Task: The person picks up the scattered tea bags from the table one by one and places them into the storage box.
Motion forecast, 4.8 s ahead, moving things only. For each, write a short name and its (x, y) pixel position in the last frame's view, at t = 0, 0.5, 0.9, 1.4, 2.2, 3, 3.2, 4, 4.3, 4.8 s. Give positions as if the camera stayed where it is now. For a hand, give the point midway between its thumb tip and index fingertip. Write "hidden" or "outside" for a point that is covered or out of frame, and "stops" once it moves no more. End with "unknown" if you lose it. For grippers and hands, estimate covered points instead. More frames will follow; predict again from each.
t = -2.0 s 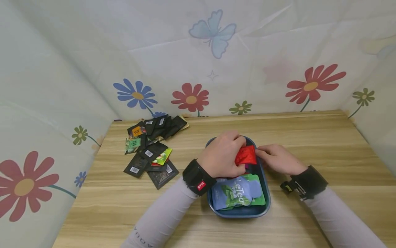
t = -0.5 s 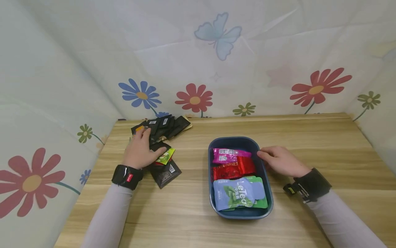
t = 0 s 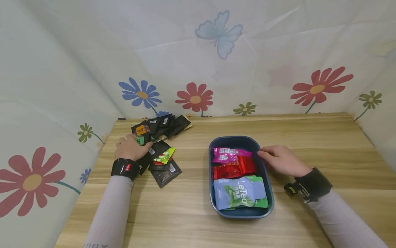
green-label patterned tea bag: (140, 141) (140, 140) (139, 141) (138, 141) (149, 133) (218, 172) (227, 186) stops
left hand: (146, 139) (144, 141) (142, 140) (141, 140) (153, 134) (221, 169) (231, 181) (224, 171) (199, 150) (168, 140)

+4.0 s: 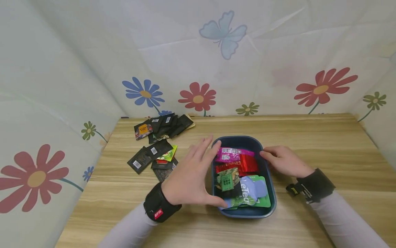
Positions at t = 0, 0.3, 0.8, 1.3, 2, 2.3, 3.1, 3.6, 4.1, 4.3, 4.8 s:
black tea bag with barcode: (159, 149) (159, 149) (159, 149) (162, 145) (162, 145) (163, 146) (166, 149) (190, 151) (227, 176) (236, 186) (239, 195)
left hand: (226, 170) (201, 149) (171, 139) (164, 144) (164, 145) (165, 146) (167, 151) (192, 154) (229, 177) (237, 187) (239, 187)

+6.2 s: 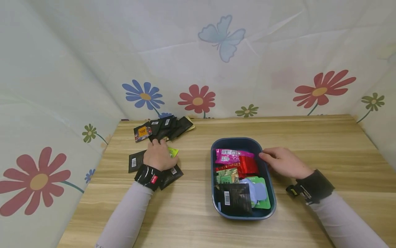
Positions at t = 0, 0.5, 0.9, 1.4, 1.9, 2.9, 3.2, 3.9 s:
lime green Lipton tea bag: (173, 152) (173, 152) (180, 148) (209, 165) (233, 197) stops
black tea bag with barcode: (136, 161) (136, 161) (136, 161) (136, 161) (136, 161) (136, 161) (136, 161) (146, 157)
left hand: (175, 149) (174, 151) (183, 148) (215, 163) (239, 195) (208, 152) (172, 137) (149, 149)

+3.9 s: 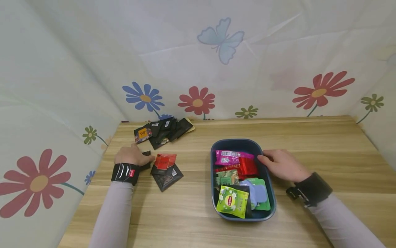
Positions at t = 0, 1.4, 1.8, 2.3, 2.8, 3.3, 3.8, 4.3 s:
black tea bag with barcode: (145, 158) (142, 156) (143, 156) (145, 155) (154, 142) (201, 146) (237, 148) (227, 161)
left hand: (149, 151) (144, 152) (145, 153) (147, 153) (160, 141) (207, 143) (242, 146) (239, 151)

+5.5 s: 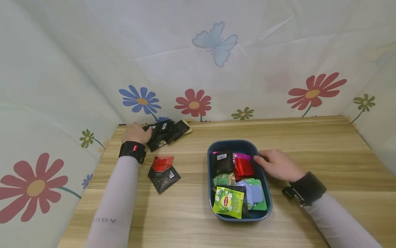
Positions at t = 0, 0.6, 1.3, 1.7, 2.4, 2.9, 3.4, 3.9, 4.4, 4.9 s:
orange-label black tea bag: (145, 129) (143, 131) (140, 133) (140, 132) (151, 133) (197, 138) (227, 152) (223, 159) stops
left hand: (148, 128) (147, 131) (143, 134) (144, 136) (156, 133) (201, 138) (230, 150) (228, 153) (187, 154) (170, 163)

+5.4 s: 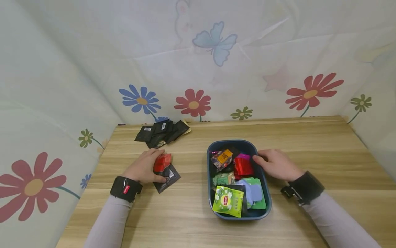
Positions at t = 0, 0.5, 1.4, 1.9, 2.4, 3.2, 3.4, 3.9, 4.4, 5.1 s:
red and black tea bag: (162, 163) (163, 162) (213, 152) (243, 147) (245, 146) (235, 150) stops
dark gray tea bag with barcode: (170, 177) (170, 177) (170, 177) (170, 177) (170, 177) (170, 177) (170, 177) (171, 170) stops
left hand: (170, 164) (172, 164) (220, 152) (246, 148) (249, 148) (220, 149) (202, 154) (176, 166) stops

